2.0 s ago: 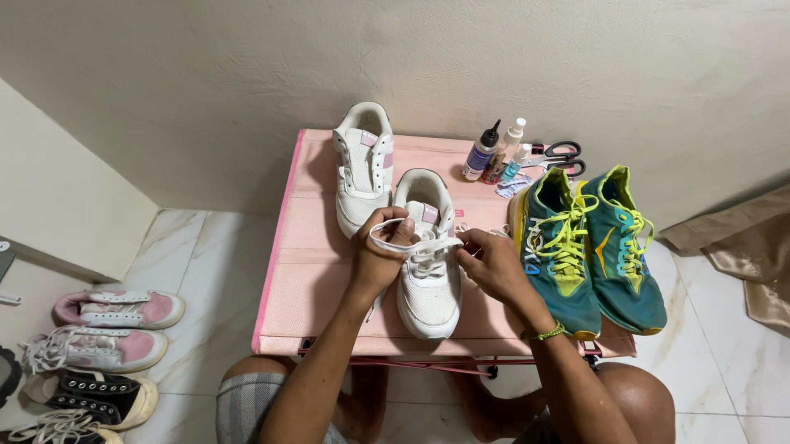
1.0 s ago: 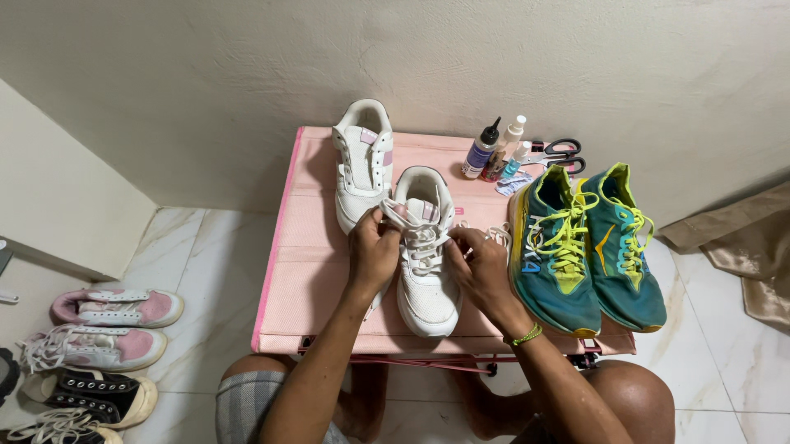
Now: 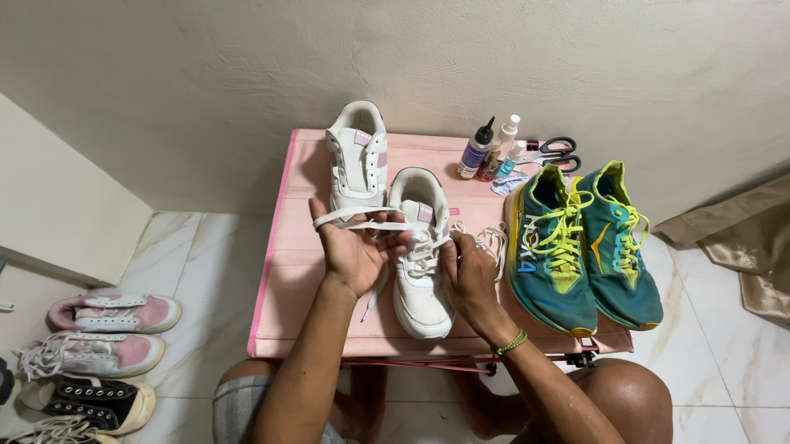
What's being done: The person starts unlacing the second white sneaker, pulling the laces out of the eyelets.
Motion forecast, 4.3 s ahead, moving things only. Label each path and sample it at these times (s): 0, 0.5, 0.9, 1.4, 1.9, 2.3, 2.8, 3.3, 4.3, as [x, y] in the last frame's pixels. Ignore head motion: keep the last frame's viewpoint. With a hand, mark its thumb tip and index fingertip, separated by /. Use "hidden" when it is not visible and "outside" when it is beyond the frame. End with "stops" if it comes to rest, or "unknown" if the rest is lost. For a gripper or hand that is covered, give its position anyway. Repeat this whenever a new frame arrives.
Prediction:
white shoelace: [401, 234] [417, 241] [418, 242] [416, 240] [420, 246] stops
left hand: [311, 202]/[382, 216] [406, 219]/[392, 203] [418, 218]/[402, 213] [389, 204]/[390, 193] [426, 225]/[398, 202] [411, 209]/[407, 211] [402, 205]/[408, 211] [391, 206]/[399, 209] [387, 206]/[396, 208]

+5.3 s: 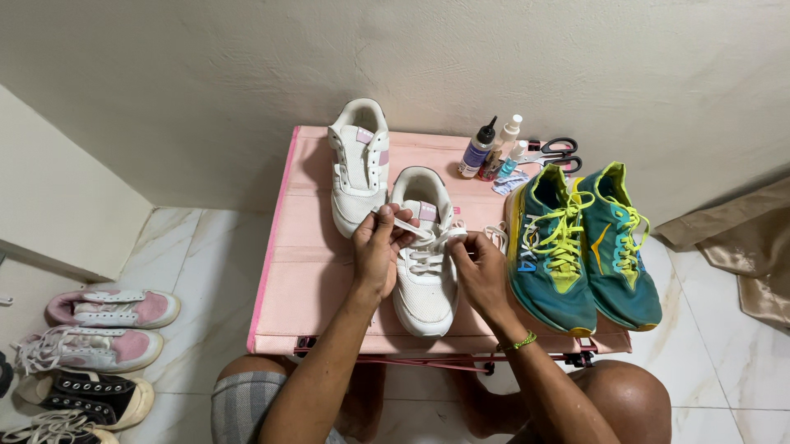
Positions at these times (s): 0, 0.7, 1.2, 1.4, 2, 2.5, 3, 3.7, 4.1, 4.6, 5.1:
right hand: [452, 237]/[451, 245] [457, 237]/[454, 241] [468, 227]/[468, 225] [456, 233]/[459, 229] [460, 237]/[465, 230] [456, 235]/[458, 232] [453, 240]/[454, 234] [465, 233]/[471, 234] [441, 239]/[447, 246] [465, 231]/[470, 235] [458, 227]/[460, 235]

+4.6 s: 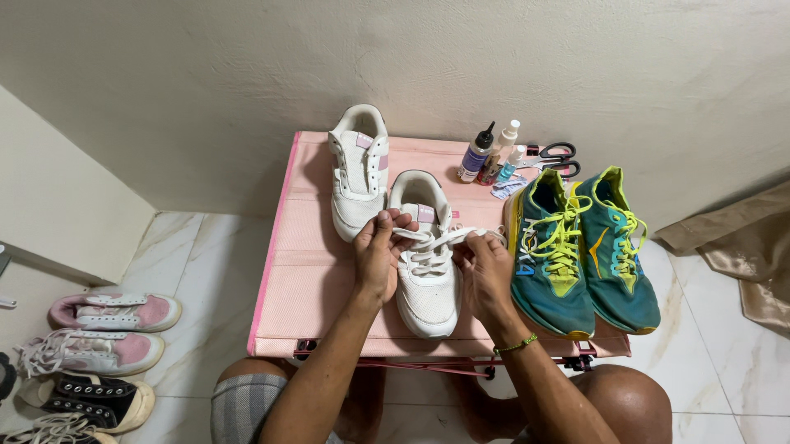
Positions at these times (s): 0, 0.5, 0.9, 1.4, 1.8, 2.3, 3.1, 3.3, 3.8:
left hand: [384, 211]/[397, 211] [385, 210]/[397, 210] [391, 211]/[397, 211] [413, 224]/[407, 216] [428, 246]/[421, 226] [421, 238]/[419, 229] [418, 234]/[416, 223] [415, 232]/[414, 221] [398, 227]/[402, 214]
right hand: [465, 234]/[469, 239] [458, 231]/[460, 239] [465, 233]/[464, 241] [451, 235]/[454, 244] [461, 236]/[460, 240] [448, 243]/[449, 254] [460, 236]/[469, 244] [449, 253]/[450, 239] [465, 235]/[465, 221]

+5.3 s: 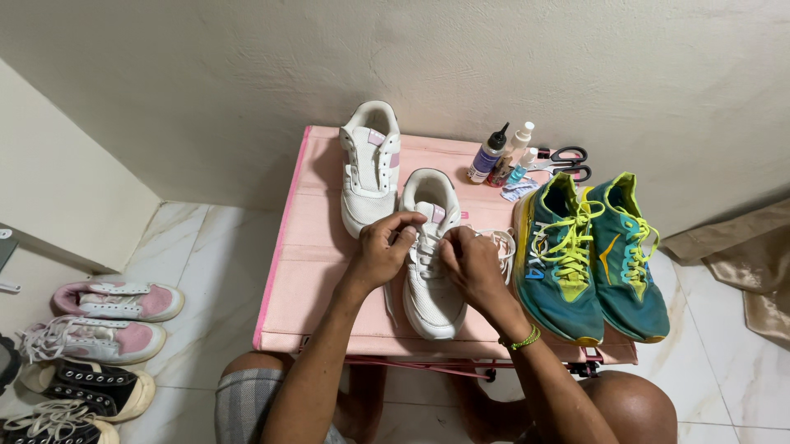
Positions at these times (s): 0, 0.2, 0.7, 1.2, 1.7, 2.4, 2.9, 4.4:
right hand: [441, 241]/[446, 242] [455, 238]/[453, 241] [453, 240]/[442, 238] [459, 236]/[460, 236] [441, 233]/[446, 236] [449, 234]/[452, 232] stops

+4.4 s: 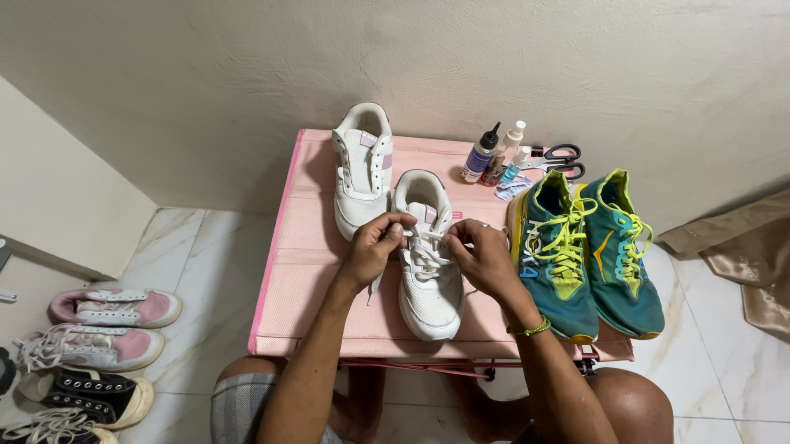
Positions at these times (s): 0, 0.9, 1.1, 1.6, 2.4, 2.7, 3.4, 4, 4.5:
white shoelace: [425, 244] [427, 243] [431, 243] [429, 246] [433, 244] [435, 243] [440, 244] [435, 244] [446, 246]
left hand: [402, 224]/[415, 218] [401, 225]/[414, 219] [399, 224]/[412, 218] [401, 227]/[414, 222] [431, 253]/[424, 219] stops
right hand: [446, 238]/[449, 239] [446, 238]/[447, 237] [468, 225]/[467, 227] [450, 221]/[452, 216] [454, 228]/[457, 236] [446, 233]/[464, 224] [472, 221]/[493, 205] [446, 228]/[454, 221] [499, 204]/[502, 211]

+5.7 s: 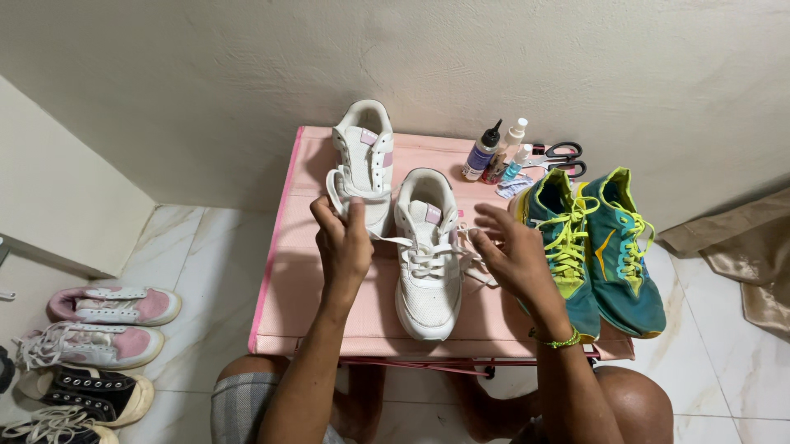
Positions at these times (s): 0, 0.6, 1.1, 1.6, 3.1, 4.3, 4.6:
white shoelace: [415, 248] [415, 242] [436, 249] [431, 246] [430, 238] [439, 243] [447, 240]
left hand: [352, 201]/[341, 206] [407, 224]/[360, 202] [429, 258]/[424, 255] [420, 243]/[417, 253] [412, 235]/[406, 231] [400, 244]/[408, 234] [398, 244]/[405, 235]
right hand: [472, 233]/[475, 207] [441, 257]/[431, 248] [446, 268]/[447, 250] [442, 269]/[445, 248] [444, 236]/[456, 245] [473, 240]/[479, 220] [530, 216]/[519, 221]

